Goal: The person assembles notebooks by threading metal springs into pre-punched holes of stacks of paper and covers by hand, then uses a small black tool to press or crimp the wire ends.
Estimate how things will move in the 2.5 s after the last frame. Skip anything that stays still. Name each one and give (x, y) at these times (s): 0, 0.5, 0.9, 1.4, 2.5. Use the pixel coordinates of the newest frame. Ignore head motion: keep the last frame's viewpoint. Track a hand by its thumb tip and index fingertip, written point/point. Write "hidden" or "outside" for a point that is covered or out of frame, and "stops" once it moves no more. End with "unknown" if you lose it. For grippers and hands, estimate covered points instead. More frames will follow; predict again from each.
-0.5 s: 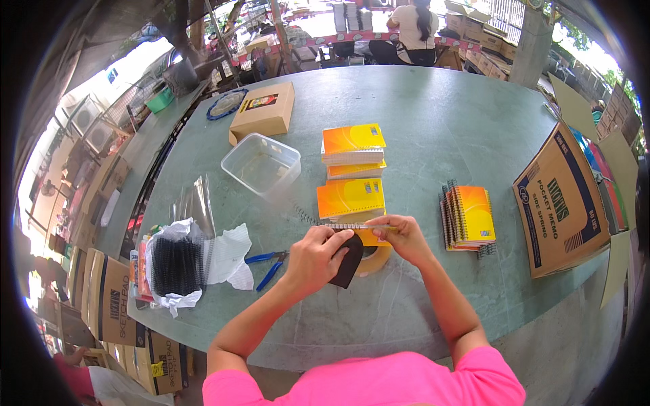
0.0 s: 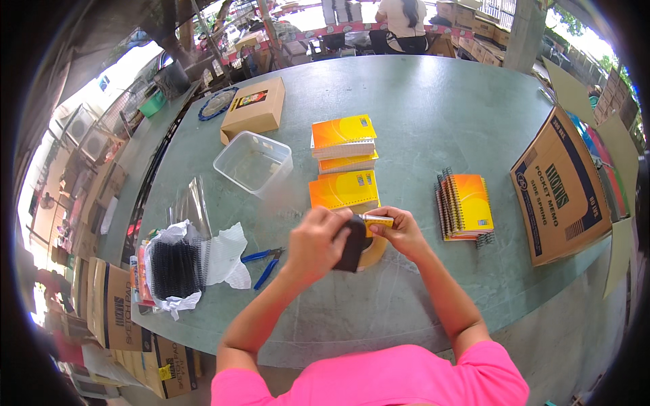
black rubber pad tool: (350, 245) (354, 236) (371, 294) (362, 297) (362, 297)
yellow-orange notebook with loose spiral: (370, 224) (372, 217) (353, 222) (357, 230) (350, 229)
black metal spiral spring: (323, 217) (324, 215) (325, 213) (292, 228) (313, 223)
left hand: (338, 227)/(339, 208) (342, 223)/(339, 205) (368, 269)/(365, 258) (351, 228)/(347, 224) (363, 284)/(366, 263)

